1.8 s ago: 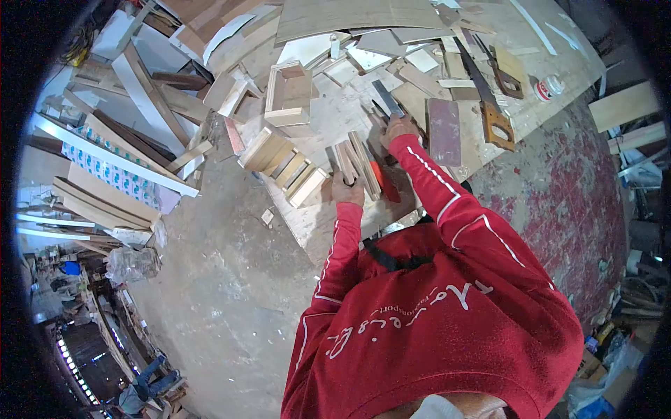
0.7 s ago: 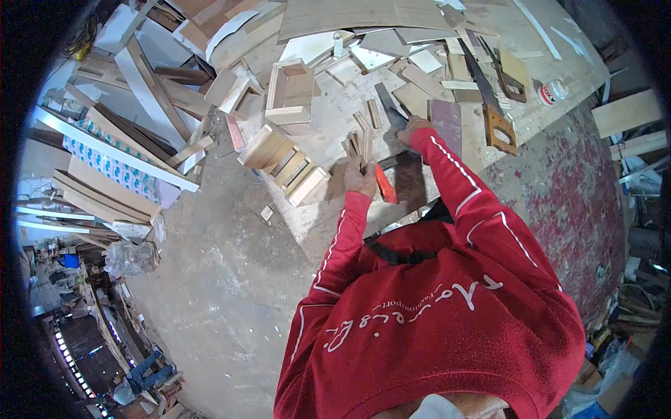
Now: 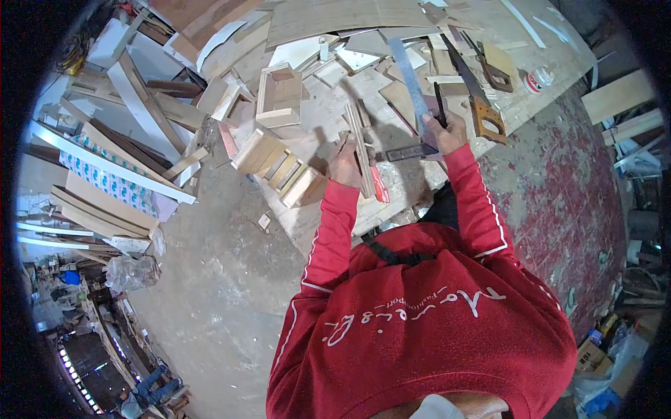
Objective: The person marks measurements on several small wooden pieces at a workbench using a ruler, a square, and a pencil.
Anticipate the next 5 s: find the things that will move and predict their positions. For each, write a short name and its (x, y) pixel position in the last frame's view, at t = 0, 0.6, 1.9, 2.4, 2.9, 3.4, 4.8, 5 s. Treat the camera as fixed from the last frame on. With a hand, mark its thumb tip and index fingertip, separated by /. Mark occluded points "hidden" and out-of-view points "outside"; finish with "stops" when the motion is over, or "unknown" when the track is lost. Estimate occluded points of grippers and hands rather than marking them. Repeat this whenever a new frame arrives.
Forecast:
metal try square with dark handle: (416, 96) (372, 144) (359, 132) (365, 130) (372, 126) (368, 127) (369, 122) (374, 123)
black marking pencil: (440, 106) (432, 129) (422, 134) (436, 142) (442, 145) (438, 145) (430, 160) (481, 165)
long thin wooden strips: (360, 150) (375, 155) (385, 172) (390, 177) (402, 167) (399, 161) hidden hidden
left hand: (351, 136)/(363, 133) (378, 139)/(379, 150) (394, 147)/(398, 148) (398, 147)/(403, 148) (411, 144)/(414, 151) (408, 145)/(407, 158) (409, 147)/(403, 158) (409, 150)/(401, 160)
right hand: (424, 119)/(426, 115) (416, 143)/(419, 148) (403, 145)/(404, 154) (415, 148)/(413, 159) (420, 151)/(419, 165) (417, 152)/(416, 166) (418, 165)/(420, 174) (474, 150)/(457, 157)

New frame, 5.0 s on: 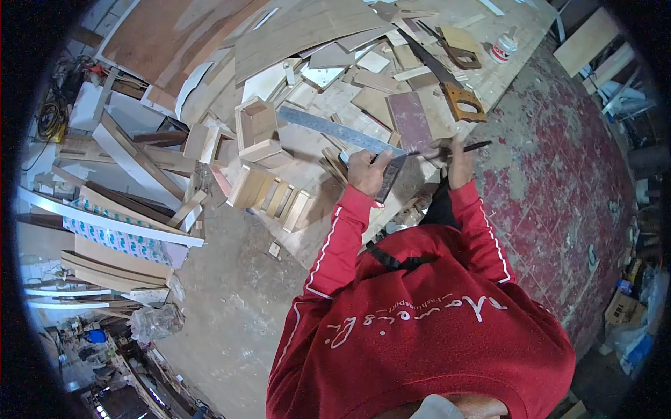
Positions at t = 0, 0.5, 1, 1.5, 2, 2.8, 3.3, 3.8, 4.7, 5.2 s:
metal try square with dark handle: (348, 135) (348, 137) (350, 138) (348, 137) (343, 139) (359, 144) stops
black marking pencil: (461, 150) (438, 161) (437, 165) (436, 166) (452, 167) (434, 152) (431, 155) (428, 155) (455, 158) (425, 160)
long thin wooden strips: hidden hidden hidden hidden (379, 160) (383, 181) (385, 182) (382, 184) (376, 185) hidden
left hand: (387, 153)/(383, 163) (391, 160)/(391, 163) (391, 160)/(393, 165) (391, 162)/(388, 166) (383, 158)/(379, 169) (387, 168)/(389, 160) (389, 162)/(392, 162) stops
right hand: (450, 136)/(437, 147) (424, 155)/(418, 153) (425, 160)/(420, 156) (421, 163)/(418, 158) (431, 159)/(427, 163) (410, 161)/(414, 174) (408, 162)/(410, 173) (405, 164)/(406, 170) (449, 142)/(431, 152) (409, 170)/(410, 176)

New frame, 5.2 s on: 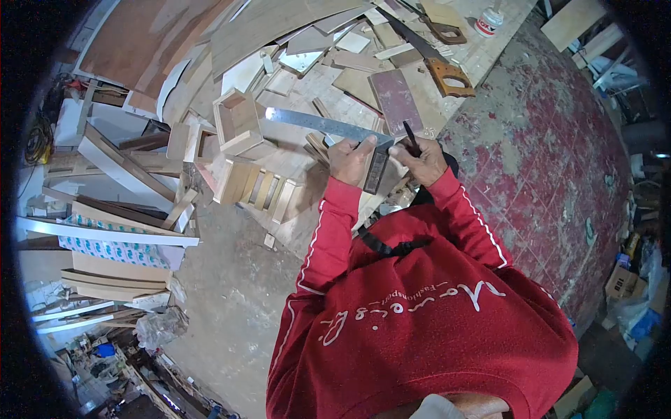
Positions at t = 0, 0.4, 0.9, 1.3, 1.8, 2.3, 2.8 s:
black marking pencil: (412, 138) (449, 138) (427, 149) (431, 155) (419, 152) (436, 140) (408, 134)
left hand: (374, 138)/(370, 150) (375, 139)/(369, 152) (380, 143)/(370, 157) (377, 143)/(369, 156) (375, 147)/(368, 157) (371, 143)/(366, 154) (355, 156)/(361, 153)
right hand: (396, 150)/(398, 156) (441, 128)/(432, 137) (415, 147)/(410, 141) (420, 152)/(415, 147) (408, 150)/(403, 143) (418, 142)/(414, 149) (391, 143)/(391, 152)

